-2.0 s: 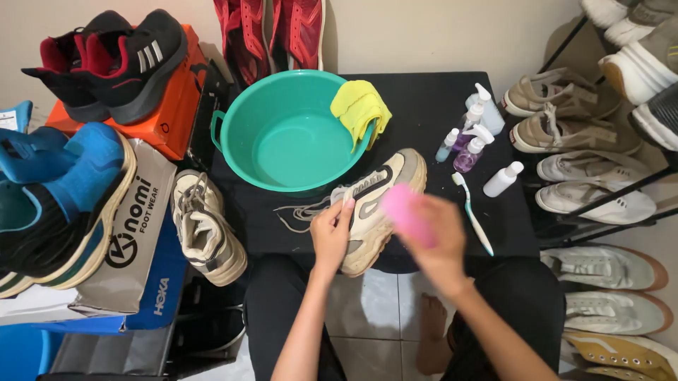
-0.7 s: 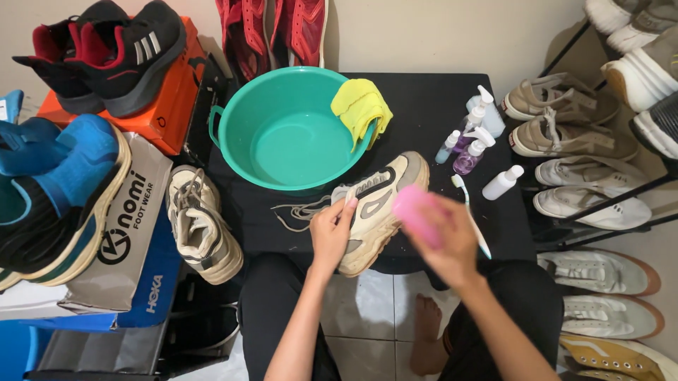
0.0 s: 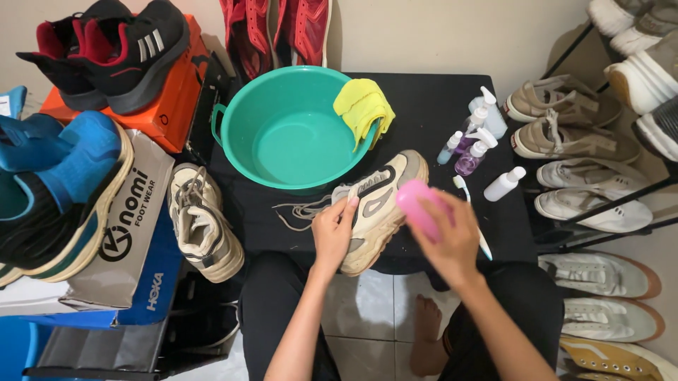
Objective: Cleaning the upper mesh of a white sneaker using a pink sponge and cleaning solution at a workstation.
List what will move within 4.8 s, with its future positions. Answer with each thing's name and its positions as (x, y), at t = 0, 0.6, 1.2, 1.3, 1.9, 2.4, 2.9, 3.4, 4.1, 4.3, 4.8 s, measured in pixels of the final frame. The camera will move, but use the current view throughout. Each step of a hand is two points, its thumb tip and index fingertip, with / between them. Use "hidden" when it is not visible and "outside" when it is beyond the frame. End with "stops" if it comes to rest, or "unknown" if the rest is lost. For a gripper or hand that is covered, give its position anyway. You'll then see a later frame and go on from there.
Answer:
white and grey sneaker: (377, 212) (378, 213) (380, 213) (380, 213) (381, 215) (383, 219) (366, 227) stops
pink scrubbing sponge: (422, 210) (416, 209) (414, 218) (423, 205) (420, 212) (463, 199) (433, 213) (439, 224) (440, 229) (417, 254) (439, 237)
left hand: (354, 201)/(358, 198) (356, 204)/(361, 203) (358, 204)/(362, 200) (359, 204)/(362, 200) (361, 206)/(364, 204) (350, 211)/(355, 209) (362, 227)/(356, 226) (363, 232)/(364, 224) (367, 236)/(367, 228) stops
right hand: (411, 218)/(421, 198) (402, 215)/(419, 194) (405, 228)/(410, 211) (412, 211)/(424, 193) (411, 222)/(413, 205) (460, 200)/(473, 179) (432, 211)/(437, 192) (430, 236)/(439, 212) (431, 242)/(439, 218) (410, 267)/(414, 246) (428, 248)/(441, 230)

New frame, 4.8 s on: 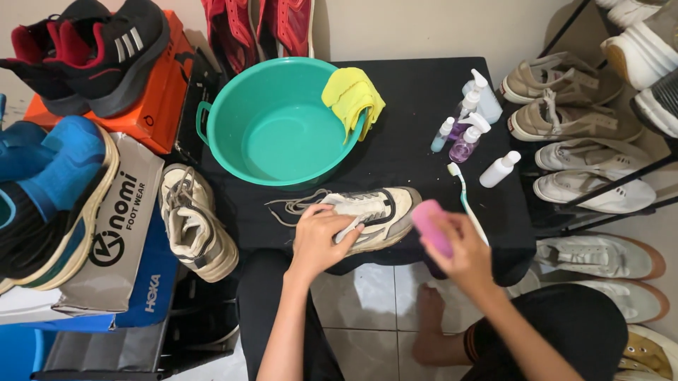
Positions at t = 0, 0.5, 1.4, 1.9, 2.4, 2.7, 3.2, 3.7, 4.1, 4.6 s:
pink scrubbing sponge: (434, 228) (430, 234) (414, 238) (431, 224) (412, 244) (419, 224) (440, 212) (410, 232) (417, 230) (422, 221)
right hand: (424, 239)/(436, 220) (421, 249)/(432, 225) (406, 258)/(412, 226) (420, 239)/(434, 212) (403, 257)/(412, 231) (410, 238)/(415, 211) (429, 221)/(433, 198) (402, 244)/(401, 219) (406, 242)/(410, 217) (413, 234)/(420, 208)

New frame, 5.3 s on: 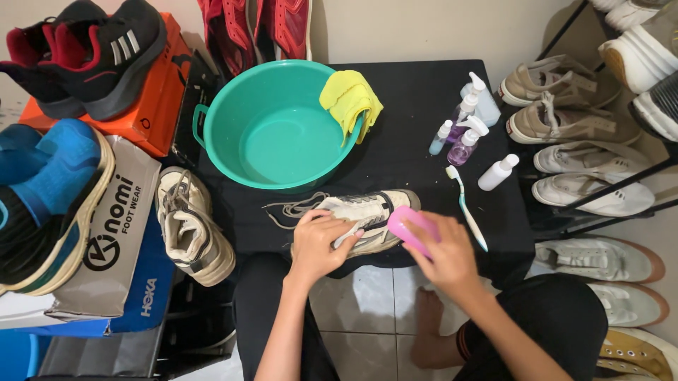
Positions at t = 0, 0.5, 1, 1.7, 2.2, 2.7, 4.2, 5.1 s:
pink scrubbing sponge: (413, 231) (426, 225) (417, 234) (430, 229) (412, 244) (412, 248) (411, 240) (432, 216)
right hand: (404, 246)/(406, 224) (414, 239)/(426, 215) (406, 246)/(410, 225) (418, 242)/(430, 218) (408, 258)/(416, 231) (406, 263)/(414, 237) (403, 254)/(415, 229) (421, 227)/(434, 203)

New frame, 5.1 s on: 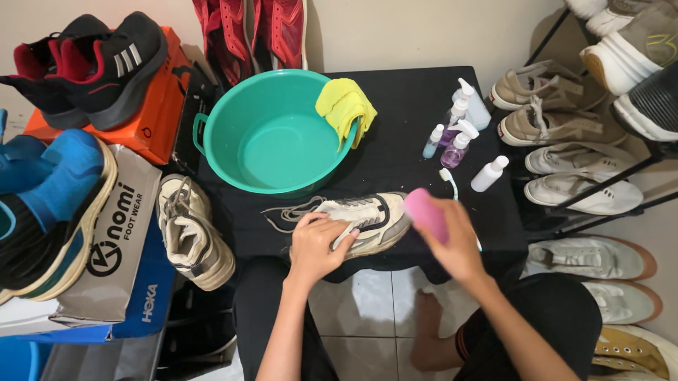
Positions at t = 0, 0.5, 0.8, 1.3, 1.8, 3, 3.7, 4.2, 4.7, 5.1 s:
pink scrubbing sponge: (426, 216) (420, 230) (421, 234) (422, 236) (411, 252) (410, 246) (417, 232) (404, 247) (422, 230) (423, 229)
right hand: (416, 227)/(428, 203) (411, 245)/(420, 219) (411, 251)/(424, 223) (411, 250)/(428, 225) (403, 262)/(414, 242) (404, 262)/(411, 237) (411, 247)/(418, 225) (399, 264)/(402, 242) (415, 244)/(425, 220) (414, 243)/(427, 220)

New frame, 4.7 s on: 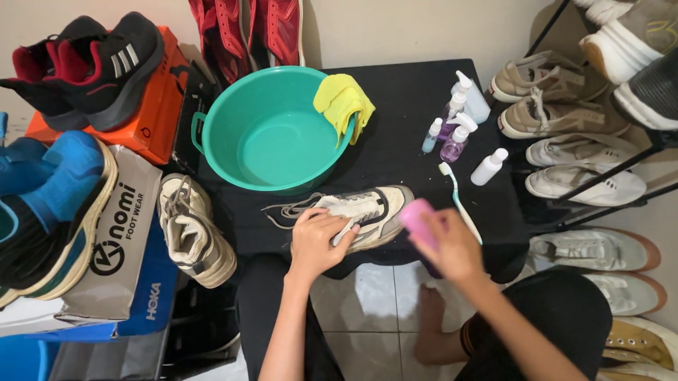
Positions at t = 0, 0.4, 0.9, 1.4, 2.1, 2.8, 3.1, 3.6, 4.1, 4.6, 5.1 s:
pink scrubbing sponge: (421, 224) (422, 223) (410, 236) (376, 254) (372, 254) (383, 245) (383, 254) (419, 228) (416, 232) (402, 244) (424, 220)
right hand: (414, 238)/(424, 214) (413, 238)/(425, 214) (400, 251)/(413, 225) (368, 266)/(375, 244) (369, 266)/(373, 242) (376, 260)/(387, 234) (378, 268)/(383, 243) (411, 245)/(422, 218) (407, 249)/(420, 225) (396, 261)/(405, 236) (414, 233)/(430, 212)

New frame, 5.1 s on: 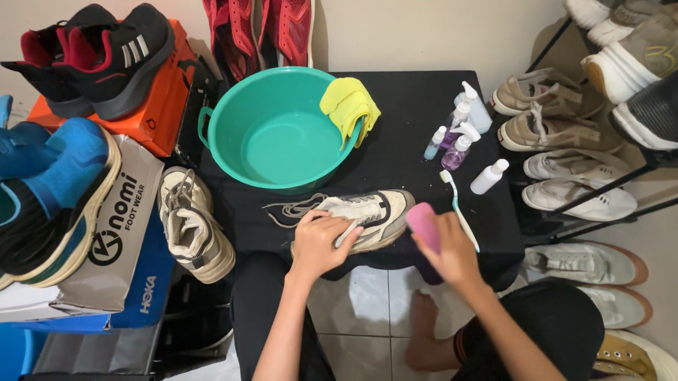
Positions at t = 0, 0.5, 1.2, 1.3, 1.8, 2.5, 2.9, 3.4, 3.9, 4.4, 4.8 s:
white and grey sneaker: (354, 224) (355, 223) (358, 232) (360, 235) (361, 226) (355, 225) (354, 226) (355, 238) (359, 242) (358, 237) (355, 230)
pink scrubbing sponge: (425, 228) (450, 217) (457, 210) (455, 212) (447, 219) (429, 228) (429, 228) (437, 246) (437, 236) (435, 230) (446, 208)
left hand: (359, 230)/(354, 226) (358, 228)/(354, 224) (330, 198)/(335, 209) (339, 200)/(343, 212) (325, 181)/(331, 197) (322, 180)/(329, 197) (318, 180)/(329, 196) (357, 227)/(342, 226) (352, 243)/(343, 241) (358, 241)/(347, 238) (340, 225)/(333, 222)
right hand: (415, 240)/(431, 220) (439, 228)/(460, 208) (460, 202)/(471, 191) (458, 203)/(468, 192) (447, 212)/(457, 198) (422, 233)/(432, 204) (424, 232)/(433, 206) (433, 239)/(431, 227) (435, 223)/(431, 223) (431, 218)/(428, 214) (450, 194)/(441, 196)

